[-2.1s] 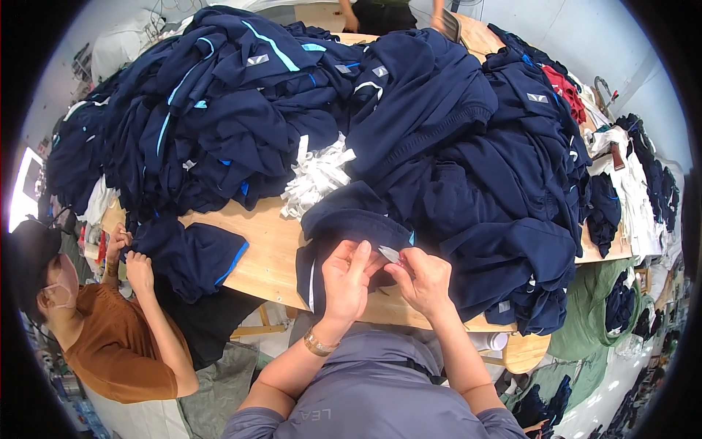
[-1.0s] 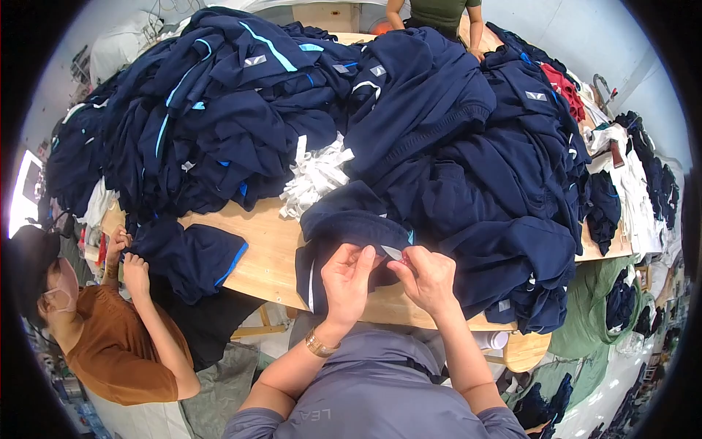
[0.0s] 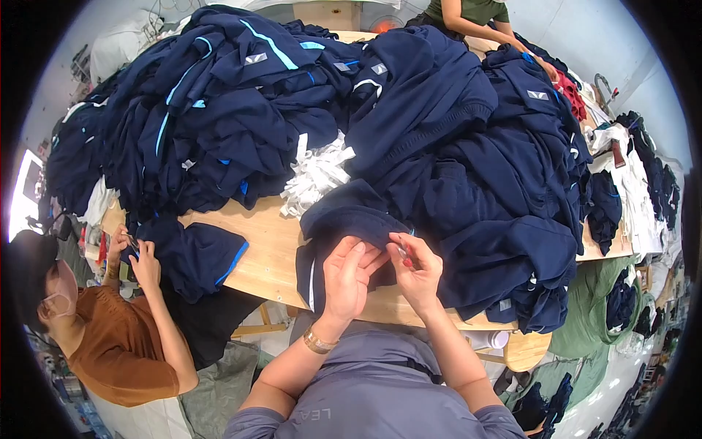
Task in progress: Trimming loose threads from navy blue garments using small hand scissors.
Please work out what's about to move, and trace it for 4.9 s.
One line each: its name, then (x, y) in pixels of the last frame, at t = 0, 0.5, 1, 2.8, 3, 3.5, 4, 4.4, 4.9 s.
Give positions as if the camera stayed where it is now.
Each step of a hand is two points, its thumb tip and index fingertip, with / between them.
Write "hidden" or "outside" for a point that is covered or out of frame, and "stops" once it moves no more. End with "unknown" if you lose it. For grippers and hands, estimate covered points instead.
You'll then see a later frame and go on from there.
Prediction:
red-handled thread snips: (405, 256) (428, 256) (430, 263) (463, 250) (455, 251) (417, 246) (417, 243) (434, 240) (409, 252)
navy garment with white stripe and teal logo: (353, 230) (354, 229) (354, 229) (373, 244) (372, 245) (368, 251) (370, 251) (372, 251) (369, 259)
left hand: (358, 246)/(371, 235) (350, 241)/(361, 227) (357, 237)/(366, 234) (363, 242)/(370, 234) (367, 250)/(370, 232) (365, 264)/(377, 237) (366, 268)/(380, 220) (373, 265)/(378, 232) (372, 248)/(374, 249)
right hand: (383, 251)/(393, 230) (403, 245)/(411, 239) (400, 250)/(408, 244) (425, 261)/(422, 264) (457, 265)/(425, 266) (400, 259)/(419, 250) (396, 258)/(413, 245) (406, 243)/(406, 243) (400, 262)/(419, 252)

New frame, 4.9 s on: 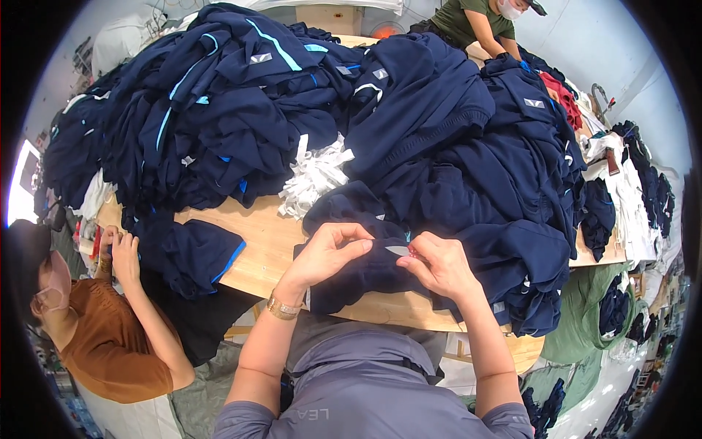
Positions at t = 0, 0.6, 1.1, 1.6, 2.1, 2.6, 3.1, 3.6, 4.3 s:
red-handled thread snips: (407, 252) (401, 255) (402, 257) (408, 254) (402, 253) (423, 230) (433, 230) (419, 232) (402, 249)
left hand: (371, 247)/(373, 249) (375, 245)/(373, 255) (377, 245)/(374, 256) (374, 245)/(373, 254) (375, 245)/(374, 256) (373, 244)/(376, 253) (372, 242)/(372, 254) (371, 235)/(364, 257) (366, 232)/(372, 252)
right hand: (398, 261)/(416, 253) (393, 268)/(415, 256) (395, 268)/(415, 257) (399, 265)/(418, 257) (395, 265)/(414, 255) (402, 251)/(414, 247) (412, 234)/(414, 239) (397, 231)/(402, 232) (392, 260)/(411, 248)

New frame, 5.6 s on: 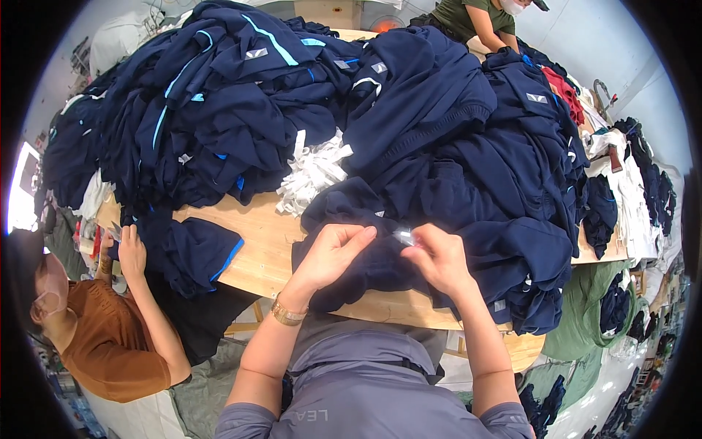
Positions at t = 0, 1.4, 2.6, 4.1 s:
red-handled thread snips: (409, 238) (407, 261) (473, 227) (391, 238)
navy garment with white stripe and teal logo: (370, 256) (367, 261) (344, 201) (335, 229)
left hand: (373, 231)/(360, 255) (374, 247)/(388, 242) (277, 84)/(249, 59) (340, 243)/(361, 253)
right hand: (402, 251)/(416, 240) (397, 272)/(415, 260) (457, 226)/(446, 231) (372, 250)/(378, 251)

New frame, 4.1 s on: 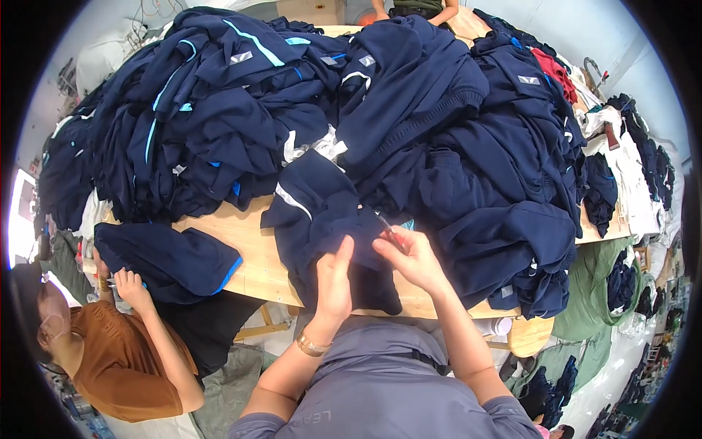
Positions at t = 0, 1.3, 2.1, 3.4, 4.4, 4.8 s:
red-handled thread snips: (392, 233) (412, 229) (388, 252) (415, 226) (395, 243) (399, 256)
left hand: (341, 242)/(363, 250) (337, 238)/(362, 229) (346, 242)/(353, 231) (345, 237)/(359, 220) (369, 263)/(375, 241) (356, 253)/(368, 231)
right hand: (374, 246)/(379, 247) (397, 243)/(394, 239) (371, 260)/(391, 252) (402, 237)/(408, 242) (390, 241)/(390, 230) (392, 246)/(386, 222)

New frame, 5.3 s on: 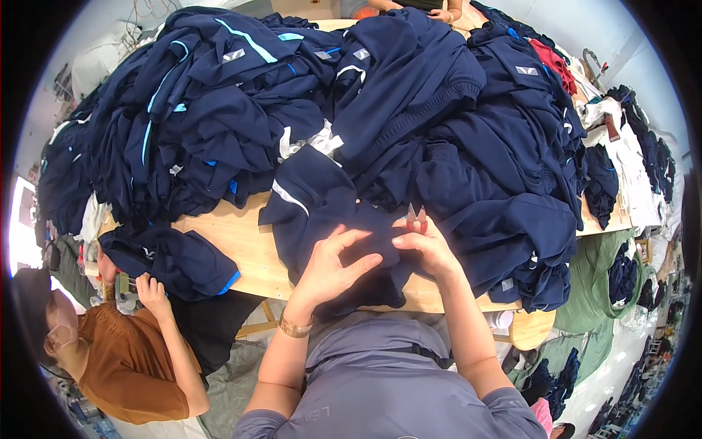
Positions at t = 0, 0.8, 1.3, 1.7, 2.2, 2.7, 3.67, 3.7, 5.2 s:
red-handled thread snips: (417, 222) (408, 235) (456, 190) (464, 198) (441, 199) (385, 196) (381, 218) (377, 221) (381, 233)
navy garment with white stripe and teal logo: (346, 223) (341, 222) (349, 234) (340, 235) (343, 238) (341, 232) (333, 232) stops
left hand: (379, 258)/(371, 233) (377, 257)/(368, 249) (323, 244)/(310, 232) (316, 244)/(322, 241) (311, 238)/(305, 238) (315, 233)/(334, 221) (340, 263)/(333, 253) (341, 264)/(332, 254) (334, 253)/(332, 251)
right hand: (393, 238)/(390, 233) (387, 233)/(393, 235) (433, 188)/(438, 197) (443, 196)/(444, 198) (425, 198)/(428, 200) (362, 203)/(357, 194) (362, 227)/(361, 221) (357, 233)/(356, 223) (374, 230)/(381, 243)

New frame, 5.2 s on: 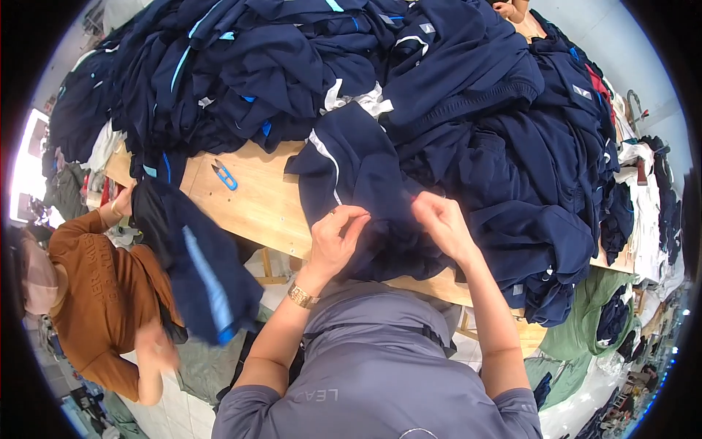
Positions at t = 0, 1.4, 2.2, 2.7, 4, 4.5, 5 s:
red-handled thread snips: (419, 207) (420, 193) (458, 153) (417, 219) (465, 232) (436, 238) (460, 212)
navy garment with white stripe and teal logo: (367, 198) (362, 195) (382, 192) (369, 193) (380, 193) (374, 199) (383, 201)
left hand: (364, 218)/(362, 215) (329, 196)/(339, 200) (370, 227)/(365, 207) (345, 189)/(353, 185) (355, 227)/(375, 210) (346, 250)/(366, 226) (369, 268)/(383, 265)
right hand: (415, 202)/(415, 218) (403, 200)/(403, 192) (440, 152)/(439, 150) (396, 221)/(403, 213) (448, 225)/(442, 231) (421, 235)/(419, 239) (459, 210)/(439, 198)

